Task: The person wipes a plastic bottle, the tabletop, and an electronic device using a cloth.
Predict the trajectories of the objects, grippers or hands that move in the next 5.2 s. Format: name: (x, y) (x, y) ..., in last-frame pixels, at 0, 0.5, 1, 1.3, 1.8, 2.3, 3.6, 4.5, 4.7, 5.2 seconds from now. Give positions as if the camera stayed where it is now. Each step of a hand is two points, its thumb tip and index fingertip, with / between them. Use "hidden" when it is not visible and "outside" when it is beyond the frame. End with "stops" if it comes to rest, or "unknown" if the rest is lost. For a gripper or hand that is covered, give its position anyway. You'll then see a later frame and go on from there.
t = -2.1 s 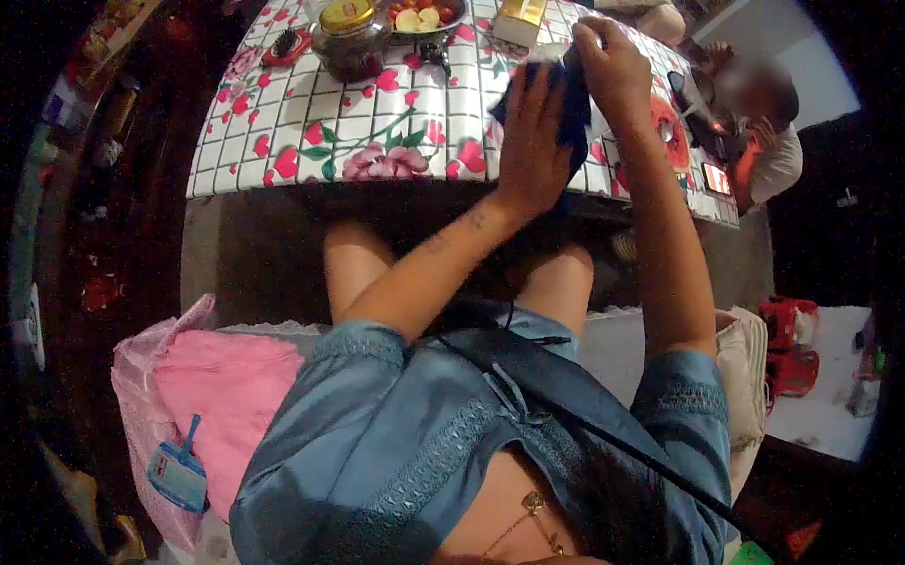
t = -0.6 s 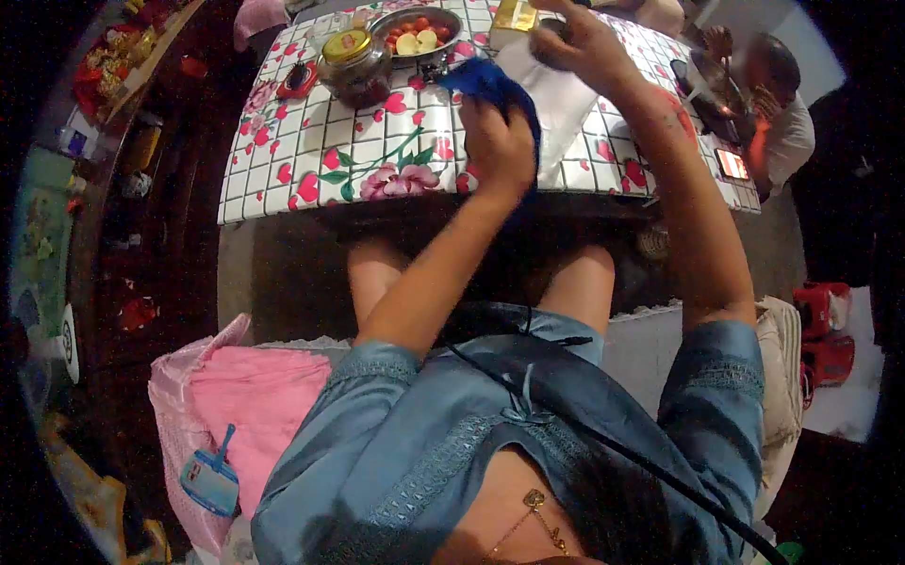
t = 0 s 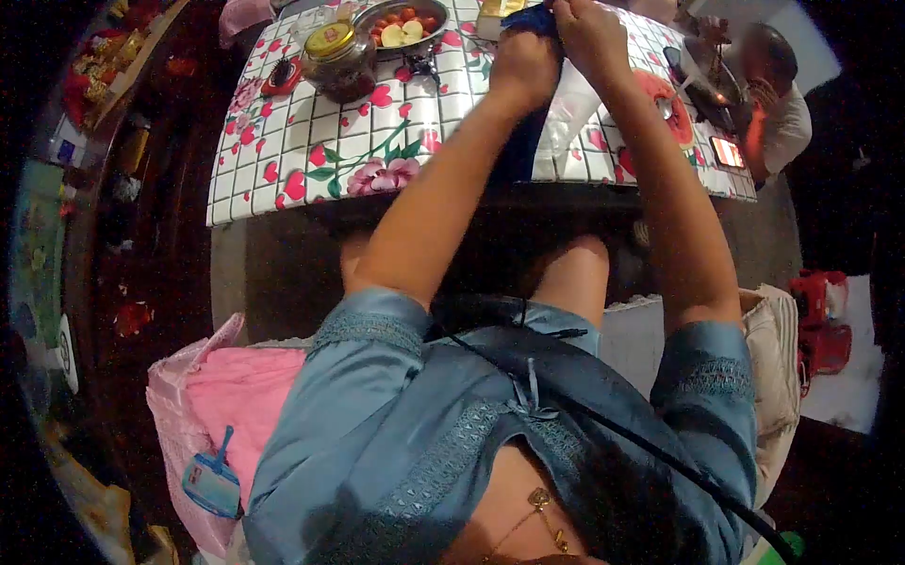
blue cloth: (526, 99) (543, 73) (505, 126) (526, 122) (509, 80) (554, 104) (559, 96) (492, 111) (487, 110) (477, 159)
large clear plastic bottle with gray cap: (568, 102) (570, 102) (546, 99) (549, 90) (568, 86) (582, 105) (564, 84) (551, 101) (547, 103) (540, 98)
left hand: (545, 51)/(534, 44) (544, 66)/(532, 42) (527, 139)/(514, 126) (577, 151)/(560, 127) (539, 80)/(517, 54) (597, 16)/(583, 4) (575, 27)/(550, 22) (516, 112)/(488, 88) (520, 117)/(505, 108) (469, 128)/(463, 130)
right hand: outside (559, 0)/outside (558, 1)/(547, 2) (561, 3)/(548, 2) outside (616, 25)/(590, 24) (594, 39)/(590, 30) outside outside/(525, 7) (527, 10)/(532, 17)

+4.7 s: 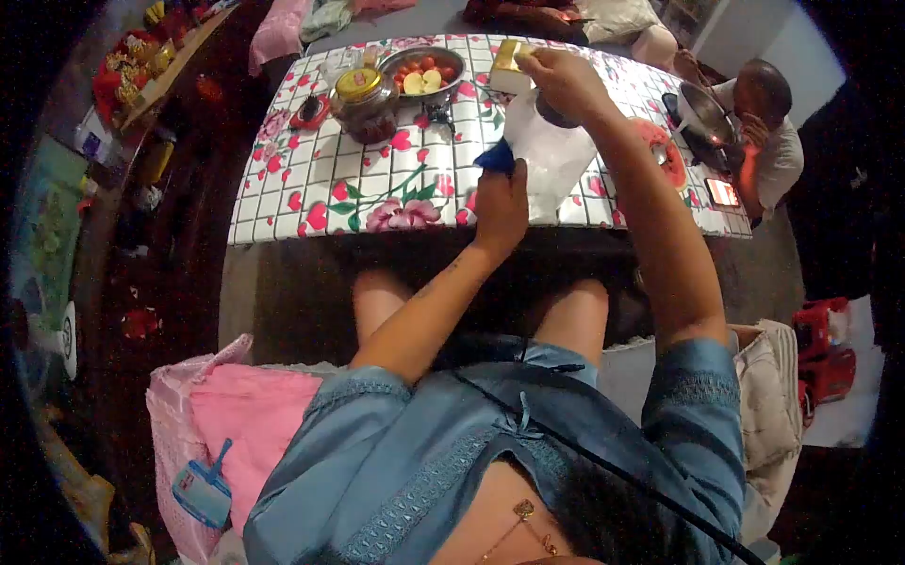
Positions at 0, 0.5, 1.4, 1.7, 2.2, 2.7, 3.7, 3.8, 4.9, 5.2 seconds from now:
blue cloth: (496, 158) (486, 203) (474, 170) (473, 180) (510, 109) (505, 162) (492, 176) (493, 182) (516, 128) (504, 119)
large clear plastic bottle with gray cap: (549, 153) (540, 149) (544, 145) (545, 145) (563, 147) (552, 148) (546, 149) (545, 150) (562, 134) (554, 140)
left hand: (524, 166)/(512, 157) (480, 174)/(474, 176) (507, 160)/(515, 168) (503, 187)/(502, 204) (540, 123)/(540, 110) (525, 93)/(523, 112) (497, 123)/(493, 104) (519, 128)/(518, 111) (542, 155)/(536, 130) (522, 139)/(514, 122)
right hand: (524, 56)/(532, 64) (533, 67)/(538, 73) (538, 69)/(538, 74) (539, 69)/(538, 74) (543, 54)/(542, 72) (545, 53)/(539, 70) (542, 64)/(542, 73) (538, 66)/(537, 70) (548, 77)/(542, 66) (545, 75)/(546, 66)

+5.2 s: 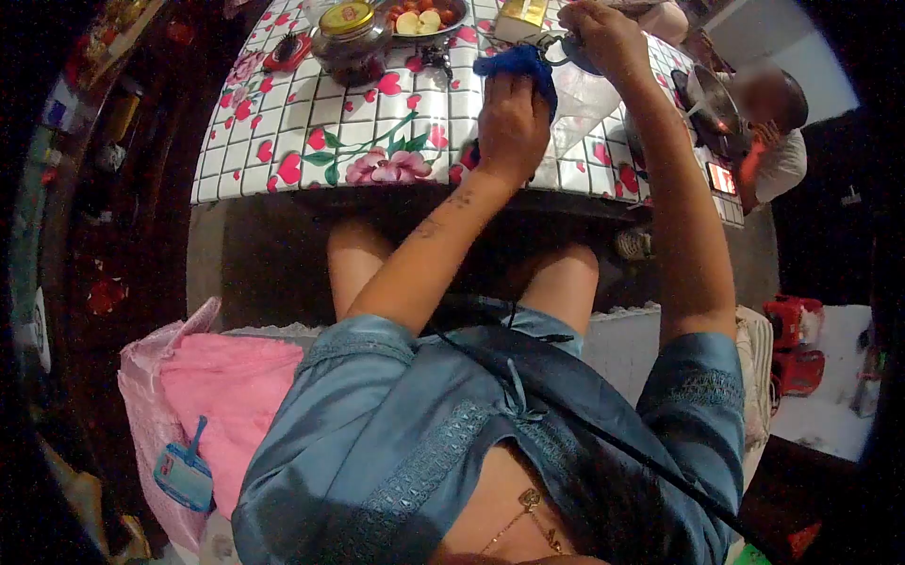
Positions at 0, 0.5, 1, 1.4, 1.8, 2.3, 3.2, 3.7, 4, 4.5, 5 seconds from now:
blue cloth: (520, 71) (500, 116) (515, 110) (502, 132) (508, 125) (504, 114) (573, 187) (651, 118) (590, 133) (560, 164) (561, 172)
large clear plastic bottle with gray cap: (573, 102) (566, 93) (568, 92) (565, 92) (564, 91) (565, 92) (598, 97) (558, 93) (570, 90) (575, 97) (563, 102)
left hand: (539, 96)/(532, 76) (528, 33)/(541, 43) (529, 99)/(511, 97) (528, 106)/(511, 95) (520, 97)/(512, 94) (524, 110)/(513, 109) (578, 193)/(556, 194) (630, 18)/(596, 2) (626, 23)/(597, 24) (631, 45)/(600, 30) (627, 55)/(597, 29)
right hand: (571, 31)/(573, 22) (576, 21)/(577, 19) (573, 24)/(577, 16) (572, 27)/(578, 16) (575, 27)/(582, 17) (583, 8)/(581, 12) (581, 203)/(583, 165) (659, 120)/(685, 94) (626, 73)/(627, 50) (596, 99)/(568, 90) (588, 150)/(594, 131)

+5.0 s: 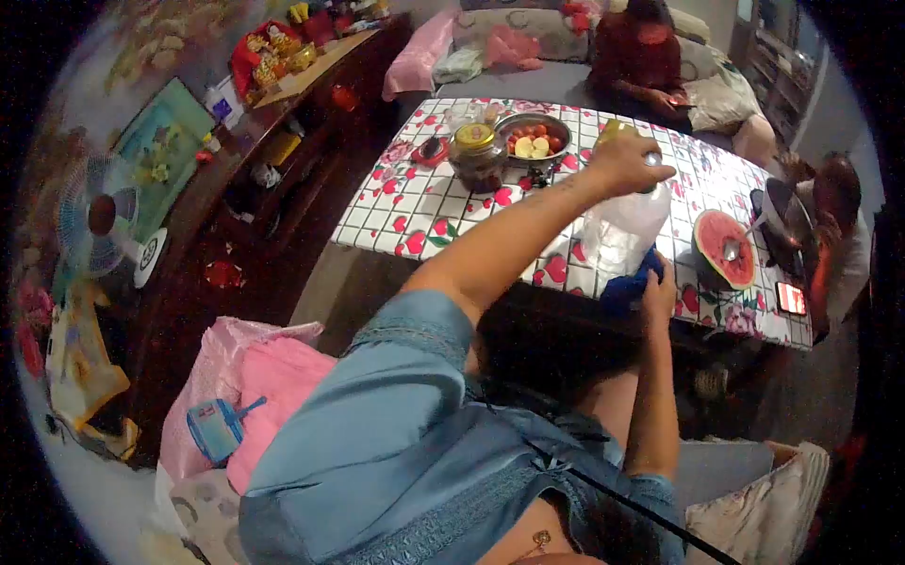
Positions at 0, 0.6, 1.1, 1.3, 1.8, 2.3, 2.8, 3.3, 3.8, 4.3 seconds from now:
blue cloth: (629, 288) (634, 279) (625, 292) (581, 325) (647, 291) (615, 268) (617, 275) (626, 274) (635, 273) (609, 292)
large clear plastic bottle with gray cap: (626, 222) (604, 222) (593, 246) (581, 240) (597, 248) (594, 247) (594, 245) (587, 250) (594, 252) (601, 251)
left hand: (668, 174)/(649, 154) (611, 170)/(590, 146) (558, 187)/(537, 174) (549, 185)/(525, 164) (596, 200)/(578, 166) (631, 193)/(618, 170) (626, 186)/(609, 169) (624, 191)/(608, 172) (635, 203)/(586, 154) (632, 214)/(593, 150)
right hand: (654, 269)/(661, 252) (634, 294)/(633, 275) (654, 263)/(628, 235) (631, 274)/(606, 258) (666, 274)/(662, 250) (637, 223)/(636, 193) (640, 242)/(621, 227) (631, 233)/(618, 225) (658, 250)/(663, 237) (587, 291)/(624, 266)

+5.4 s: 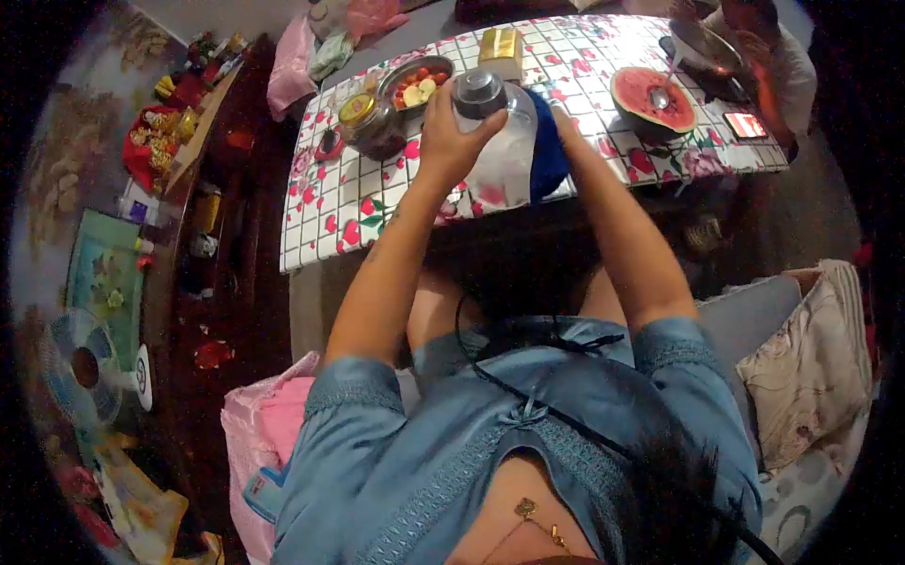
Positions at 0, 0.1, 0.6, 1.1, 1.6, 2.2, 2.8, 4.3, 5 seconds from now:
blue cloth: (546, 148) (547, 168) (557, 196) (492, 240) (516, 174) (525, 169) (526, 171) (397, 162) (520, 127)
large clear plastic bottle with gray cap: (498, 148) (499, 145) (490, 147) (410, 203) (269, 227) (279, 160) (301, 167) (289, 168) (289, 168)
left hand: (502, 118)/(456, 81) (504, 117)/(459, 81) (454, 101)/(444, 96) (329, 206)/(347, 185) (224, 223)/(218, 219) (254, 126)/(239, 150) (284, 134)/(247, 163) (378, 178)/(371, 174) (386, 182)/(379, 177)
right hand: (518, 94)/(505, 103) (530, 116)/(511, 121) (575, 178)/(554, 174) (499, 215)/(478, 203) (524, 146)/(516, 137) (531, 148)/(525, 132) (532, 149)/(525, 132) (408, 189)/(393, 174) (501, 154)/(512, 142)

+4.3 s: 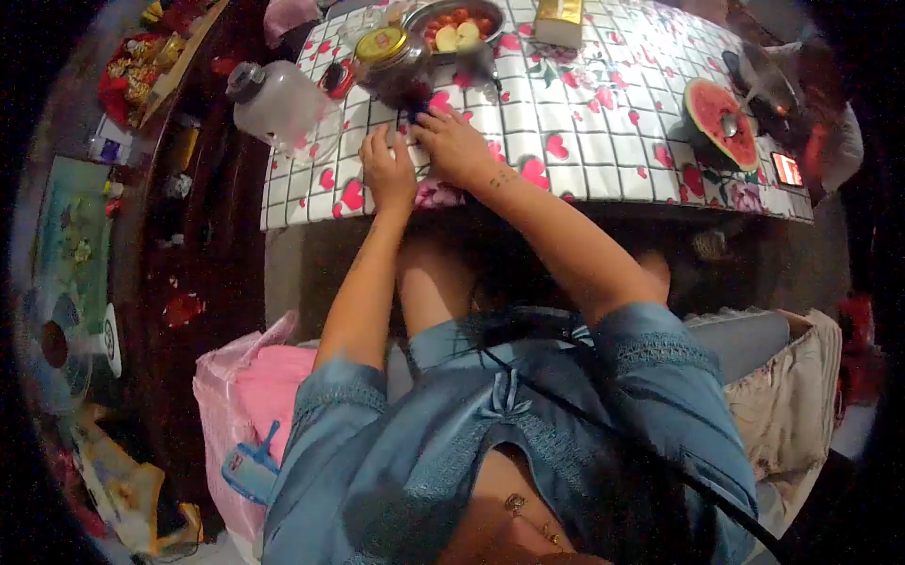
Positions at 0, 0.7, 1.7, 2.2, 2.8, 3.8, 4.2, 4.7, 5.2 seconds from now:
blue cloth: (421, 116) (579, 107) (563, 110) (751, 204) (626, 197) (505, 234) (485, 234) (446, 161) (403, 174)
left hand: (397, 133)/(387, 127) (405, 139)/(396, 131) (410, 145)/(402, 134) (407, 146)/(400, 136) (441, 147)/(430, 128) (497, 237)/(509, 236) (415, 234)/(417, 214) (483, 154)/(421, 138) (406, 179)/(371, 158)
right hand: (430, 151)/(414, 131) (551, 133)/(564, 121) (562, 135)/(555, 115) (748, 230)/(750, 200) (642, 171)/(633, 148) (539, 207)/(536, 206) (554, 174)/(554, 177) (555, 141)/(571, 123) (562, 145)/(580, 121)

